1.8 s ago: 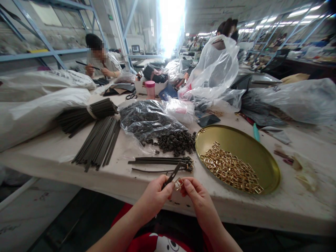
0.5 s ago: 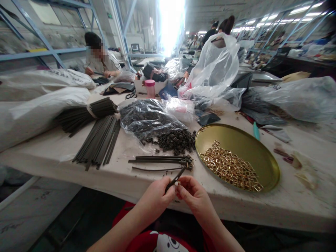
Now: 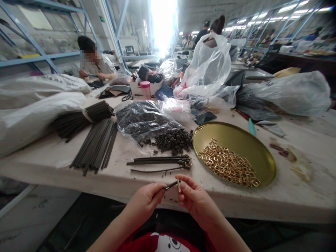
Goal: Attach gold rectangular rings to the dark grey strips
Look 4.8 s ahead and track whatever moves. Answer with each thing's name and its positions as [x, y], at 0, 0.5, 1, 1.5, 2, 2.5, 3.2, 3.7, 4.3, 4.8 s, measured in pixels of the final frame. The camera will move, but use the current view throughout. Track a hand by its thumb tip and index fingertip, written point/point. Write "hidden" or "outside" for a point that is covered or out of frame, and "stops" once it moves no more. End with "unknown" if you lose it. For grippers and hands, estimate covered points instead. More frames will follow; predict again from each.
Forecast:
dark grey strip: [172, 185] [177, 186] [177, 184] [176, 194] [175, 199] [178, 203] [181, 208] [181, 206] [175, 200] [173, 198]
gold rectangular ring: [179, 185] [172, 193] [173, 192] [171, 196] [173, 199] [175, 206] [175, 202] [180, 203] [179, 196] [177, 196]
left hand: [165, 192]/[169, 196] [170, 194]/[170, 200] [172, 195]/[170, 205] [172, 198]/[169, 209] [174, 201]/[173, 212] [175, 206]/[173, 218] [177, 204]/[175, 215] [178, 205]/[177, 215] [180, 203]/[178, 213] [177, 202]/[176, 211]
right hand: [180, 184]/[177, 178] [173, 190]/[172, 188] [175, 188]/[175, 189] [177, 199]/[172, 195] [180, 203]/[176, 203] [179, 205]/[181, 210] [186, 210]/[180, 208] [182, 206]/[185, 208] [181, 200]/[184, 196] [182, 197]/[179, 196]

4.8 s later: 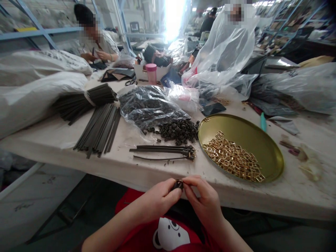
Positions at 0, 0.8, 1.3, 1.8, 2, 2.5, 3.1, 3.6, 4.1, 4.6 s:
dark grey strip: [176, 185] [174, 179] [169, 168] [178, 160] [177, 166] [179, 167] [180, 169] [180, 173] [180, 171] [175, 174]
gold rectangular ring: [180, 184] [180, 181] [177, 169] hidden hidden hidden hidden hidden hidden hidden
small dark keeper loop: hidden hidden hidden [182, 158] [180, 164] [181, 165] [181, 168] [182, 172] [180, 170] [178, 171]
left hand: [180, 190]/[178, 198] [179, 182]/[182, 185] [176, 169]/[176, 173] [180, 162]/[179, 167] [179, 167]/[179, 172] [178, 169]/[180, 171] [180, 170]/[181, 173] [180, 175]/[183, 180] [178, 170]/[180, 165] [184, 174]/[181, 164]
right hand: [185, 186]/[182, 184] [179, 175]/[179, 174] [192, 139]/[192, 141] [185, 158]/[184, 159] [182, 166]/[180, 166] [184, 170]/[183, 170] [185, 168]/[178, 161] [185, 171]/[184, 175] [184, 169]/[181, 168] [182, 168]/[182, 162]

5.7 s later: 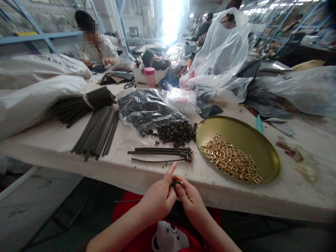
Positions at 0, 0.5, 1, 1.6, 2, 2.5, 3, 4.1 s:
dark grey strip: [174, 185] [171, 186] [167, 190] [173, 193] [170, 171] [155, 157] stops
gold rectangular ring: [180, 183] [189, 182] [181, 184] [186, 191] [186, 170] hidden hidden hidden
small dark keeper loop: [175, 183] [179, 183] [174, 188] [176, 192] [178, 170] hidden hidden hidden
left hand: [172, 189]/[173, 163] [173, 190]/[171, 170] [170, 194]/[174, 173] [172, 195]/[176, 179] [173, 172]/[176, 159] [129, 136]/[131, 137] [109, 131]/[108, 130] [163, 170]/[168, 165]
right hand: [176, 185]/[168, 180] [185, 181]/[181, 178] [181, 183]/[176, 185] [180, 189]/[173, 184] [182, 169]/[178, 164] [176, 158]/[181, 146] [179, 156]/[181, 146] [175, 145]/[177, 145]

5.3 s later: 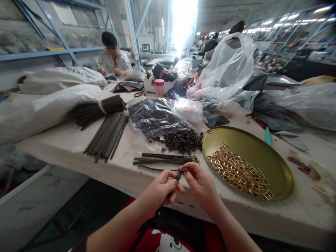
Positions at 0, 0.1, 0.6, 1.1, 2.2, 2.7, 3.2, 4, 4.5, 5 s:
dark grey strip: [175, 181] [177, 182] [181, 173] [179, 178] [179, 184] [181, 188] [182, 181] [181, 177] [179, 175] [176, 176]
small dark keeper loop: [185, 169] [184, 171] [188, 167] [181, 177] [181, 185] [182, 188] [181, 183] [179, 179] hidden hidden
gold rectangular ring: hidden hidden hidden hidden hidden hidden hidden hidden [189, 178] [182, 182]
left hand: [180, 181]/[178, 179] [181, 182]/[178, 180] [180, 177]/[178, 181] [179, 183]/[178, 185] [181, 186]/[181, 189] [180, 188]/[181, 196] [181, 184]/[180, 190] [179, 180]/[177, 186] [182, 178]/[182, 184] [180, 181]/[178, 187]
right hand: [184, 171]/[182, 169] [183, 172]/[181, 172] [187, 169]/[189, 172] [183, 179]/[182, 178] [185, 185]/[181, 187] [186, 187]/[182, 191] [193, 185]/[191, 197] [212, 154]/[212, 156] [190, 175]/[188, 173] [181, 188]/[181, 175]

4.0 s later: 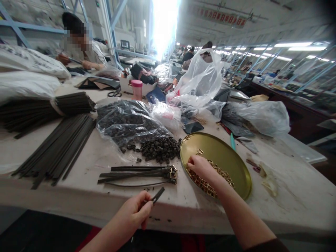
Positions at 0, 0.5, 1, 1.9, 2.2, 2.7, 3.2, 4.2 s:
dark grey strip: [156, 197] [153, 199] [150, 199] [153, 209] [151, 210] stops
gold rectangular ring: hidden [165, 202] [157, 205] [158, 216] [158, 220] [158, 218] [159, 210] [159, 214]
left hand: [154, 203]/[152, 209] [157, 204]/[156, 211] [154, 207]/[152, 214] [153, 216]/[153, 221] [152, 219]/[152, 224] [155, 216]/[155, 222] [157, 214]/[156, 220] [158, 217]/[155, 225]
right hand: [190, 163]/[189, 165] [166, 198]/[164, 193] [155, 215]/[157, 195] [155, 224]/[145, 212] [162, 226]/[151, 207] [159, 222]/[159, 210] [161, 214]/[163, 212] [163, 222]/[158, 224]

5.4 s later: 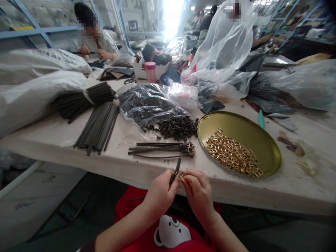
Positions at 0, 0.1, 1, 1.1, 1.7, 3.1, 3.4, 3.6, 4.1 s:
dark grey strip: [175, 173] [177, 175] [178, 177] [179, 176] [176, 174] [183, 173] [183, 172] [185, 173] [187, 173]
left hand: [178, 178]/[177, 183] [178, 179]/[177, 185] [173, 182]/[171, 192] [173, 182]/[172, 192] [175, 176]/[176, 185] [181, 180]/[179, 185] [182, 179]/[178, 184] [183, 178]/[178, 184] [185, 180]/[180, 184]
right hand: [185, 180]/[182, 181] [185, 179]/[181, 181] [189, 171]/[189, 175] [189, 170]/[189, 170] [183, 170]/[177, 167] [181, 174]/[180, 176] [184, 173]/[183, 179] [184, 175]/[184, 180] [185, 174]/[189, 177]

